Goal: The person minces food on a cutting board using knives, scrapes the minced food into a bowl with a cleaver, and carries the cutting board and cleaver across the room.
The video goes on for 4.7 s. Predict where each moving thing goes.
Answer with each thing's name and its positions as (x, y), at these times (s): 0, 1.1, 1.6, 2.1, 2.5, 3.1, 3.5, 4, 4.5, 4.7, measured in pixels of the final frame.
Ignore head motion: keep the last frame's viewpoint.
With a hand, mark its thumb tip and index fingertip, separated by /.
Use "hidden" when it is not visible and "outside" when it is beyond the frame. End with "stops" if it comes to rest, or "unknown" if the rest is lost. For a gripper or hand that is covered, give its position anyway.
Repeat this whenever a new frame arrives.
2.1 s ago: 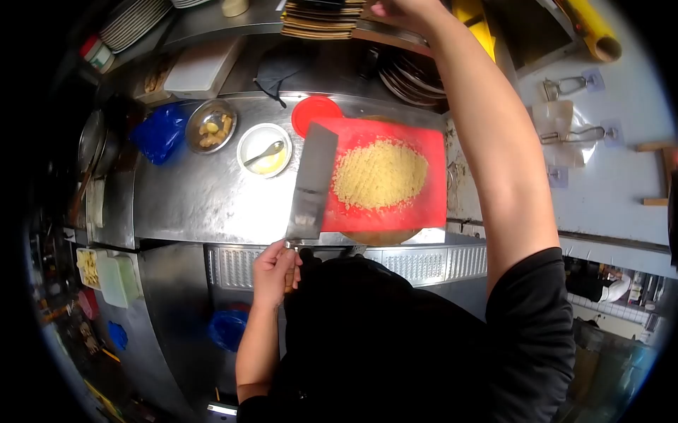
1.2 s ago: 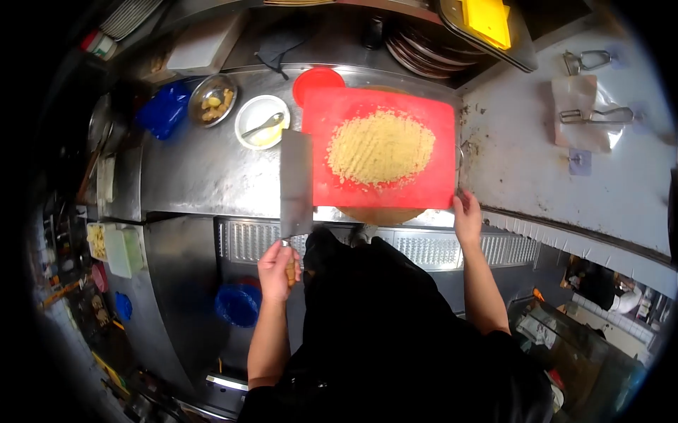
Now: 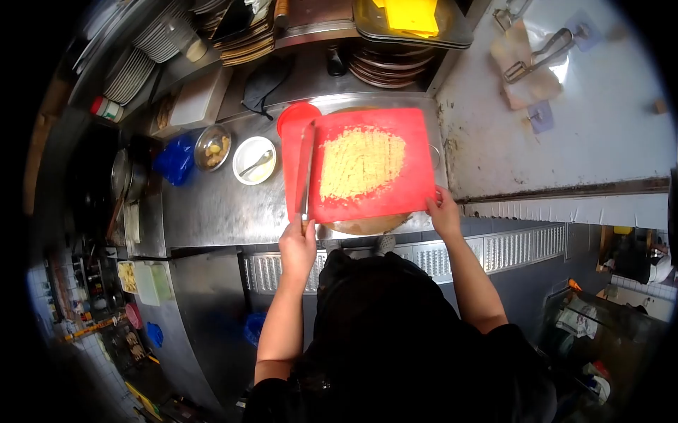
cleaver with wooden handle: (306, 174) (341, 152) (354, 152) (340, 160) (378, 188) (354, 178) (341, 179) (395, 171) (359, 182) (350, 188)
pile of minced yellow ginger: (362, 163) (365, 170) (357, 176) (358, 173) (360, 165) (350, 161) stops
left hand: (312, 224)/(303, 216) (294, 183)/(295, 168) (304, 170)/(312, 157) (290, 180)/(295, 165) (325, 218)/(330, 212) (313, 205)/(321, 201) (293, 204)/(302, 198) (364, 208)/(368, 205) (336, 224)/(339, 226) (322, 231)/(325, 234)
right hand: (427, 199)/(433, 186) (427, 213)/(437, 206) (432, 270)/(442, 266) (436, 262)/(447, 257) (440, 261)/(450, 256) (444, 266)/(453, 262) (442, 275)/(451, 271) (445, 268)/(453, 263) (449, 258)/(456, 252) (450, 258)/(457, 251)

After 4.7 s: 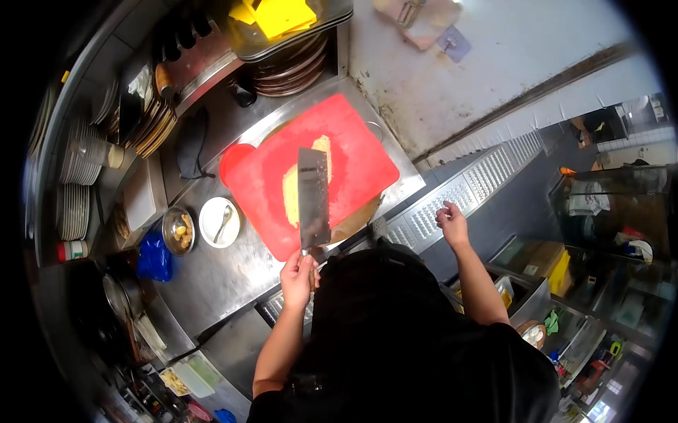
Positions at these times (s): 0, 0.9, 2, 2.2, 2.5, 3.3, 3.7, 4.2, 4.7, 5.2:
cleaver with wooden handle: (312, 203) (296, 155) (312, 155) (313, 162) (284, 185) (317, 174) (303, 204) (257, 249) (307, 261) (320, 232)
left hand: (309, 255)/(314, 256) (255, 190)/(261, 172) (277, 191)/(283, 174) (271, 203)/(278, 185) (248, 233)/(251, 215) (312, 219)/(314, 218) (288, 254)/(289, 245) (267, 299)/(267, 291) (335, 295)/(337, 293) (339, 272)/(343, 271)
right hand: (438, 213)/(442, 203) (452, 240)/(459, 232) (442, 208)/(446, 198) (450, 230)/(455, 221) (441, 228)/(445, 220) (434, 213)/(437, 203) (427, 213)/(430, 203) (404, 176)/(404, 170) (390, 173)/(388, 163) (390, 174)/(388, 163)

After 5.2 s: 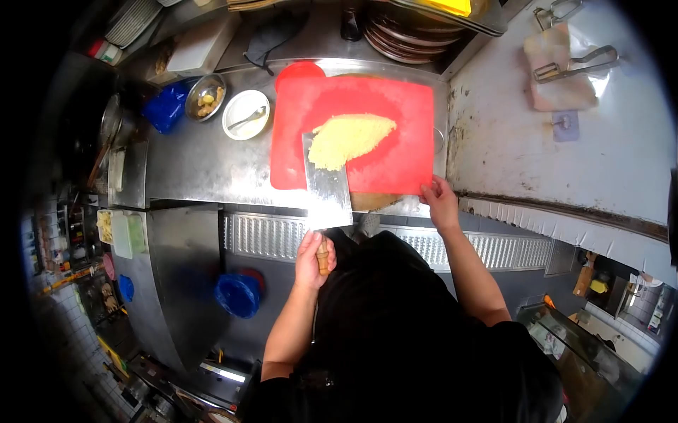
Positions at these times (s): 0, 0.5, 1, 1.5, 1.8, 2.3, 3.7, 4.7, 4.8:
cleaver with wooden handle: (327, 187) (299, 181) (228, 133) (279, 152) (286, 151) (306, 157) (280, 156) (332, 167) (327, 166)
left hand: (317, 233)/(321, 236) (287, 231)/(292, 233) (235, 165)/(236, 167) (257, 200)/(261, 193) (260, 196)/(266, 189) (272, 194)/(281, 189) (257, 207)/(259, 199) (309, 213)/(315, 207) (303, 213)/(310, 207)

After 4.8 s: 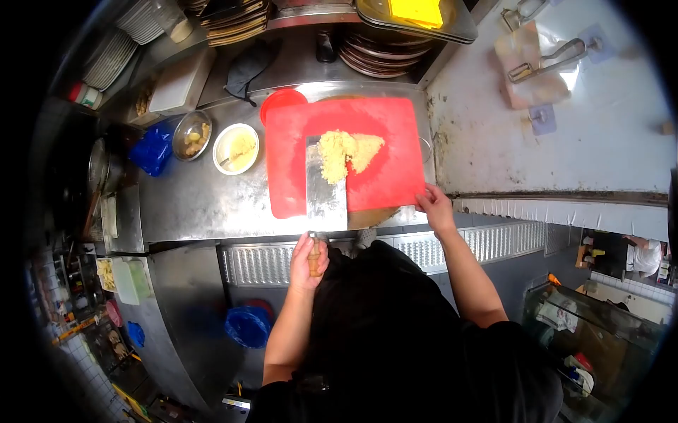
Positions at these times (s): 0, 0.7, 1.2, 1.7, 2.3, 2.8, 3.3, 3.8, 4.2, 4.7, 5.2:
cleaver with wooden handle: (325, 190) (220, 181) (225, 170) (279, 162) (331, 177) (306, 179) (221, 170) (239, 173) (246, 172) (240, 202) (227, 224)
pile of minced yellow ginger: (347, 153) (360, 149) stops
left hand: (309, 238)/(314, 231) (221, 229)/(224, 226) (236, 208)/(229, 201) (256, 207)/(260, 202) (309, 218)/(315, 214) (281, 227)/(289, 219) (226, 214)/(224, 206) (246, 221)/(240, 206) (250, 217)/(244, 204) (246, 251)/(239, 235) (241, 279)/(230, 264)

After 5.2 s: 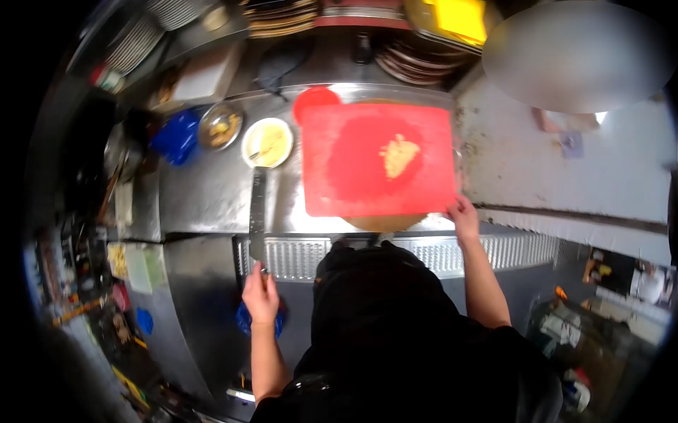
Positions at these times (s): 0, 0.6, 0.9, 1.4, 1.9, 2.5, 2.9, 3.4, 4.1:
cleaver with wooden handle: (257, 220) (336, 183) (371, 172) (387, 171) (390, 170) (252, 169) (247, 162) (224, 171) (247, 165)
pile of minced yellow ginger: (399, 157) (399, 157) (395, 154) (399, 148) (397, 146) (253, 143) (257, 135) (271, 145) (271, 145)
left hand: (269, 275)/(258, 261) (327, 227)/(327, 217) (356, 213)/(361, 210) (374, 210)/(376, 206) (378, 213)/(381, 206) (257, 205)/(262, 201) (247, 195)/(252, 190) (227, 213)/(230, 207) (246, 209)/(246, 209)
right hand: (448, 204)/(450, 194) (423, 182)/(443, 166) (395, 149)/(420, 137) (389, 146)/(415, 131) (386, 145)/(409, 129) (241, 144)/(250, 130) (246, 134)/(254, 124) (252, 128)/(260, 120) (319, 89)/(309, 96)

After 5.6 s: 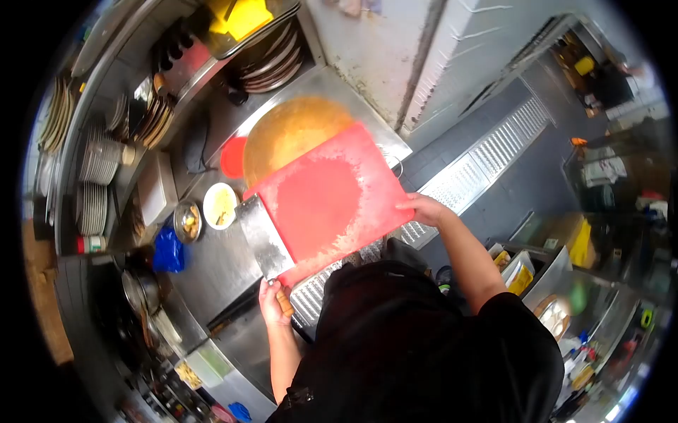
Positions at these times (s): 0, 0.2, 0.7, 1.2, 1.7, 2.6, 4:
cleaver with wooden handle: (266, 242) (258, 244) (340, 217) (484, 189) (537, 133) (581, 83) (616, 87)
red cutting board: (328, 203) (333, 212) (419, 248) (516, 247) (562, 193) (599, 127) (623, 110)
left hand: (277, 282)/(272, 274) (262, 281)/(256, 268) (315, 264)/(318, 248) (456, 218)/(462, 208) (521, 151)/(523, 146) (576, 87)/(575, 85) (611, 83)/(611, 83)
right hand: (396, 205)/(385, 202) (395, 232)/(385, 227) (461, 313)/(456, 300) (529, 312)/(527, 299) (579, 249)/(573, 240) (618, 157)/(613, 153) (631, 119)/(630, 118)

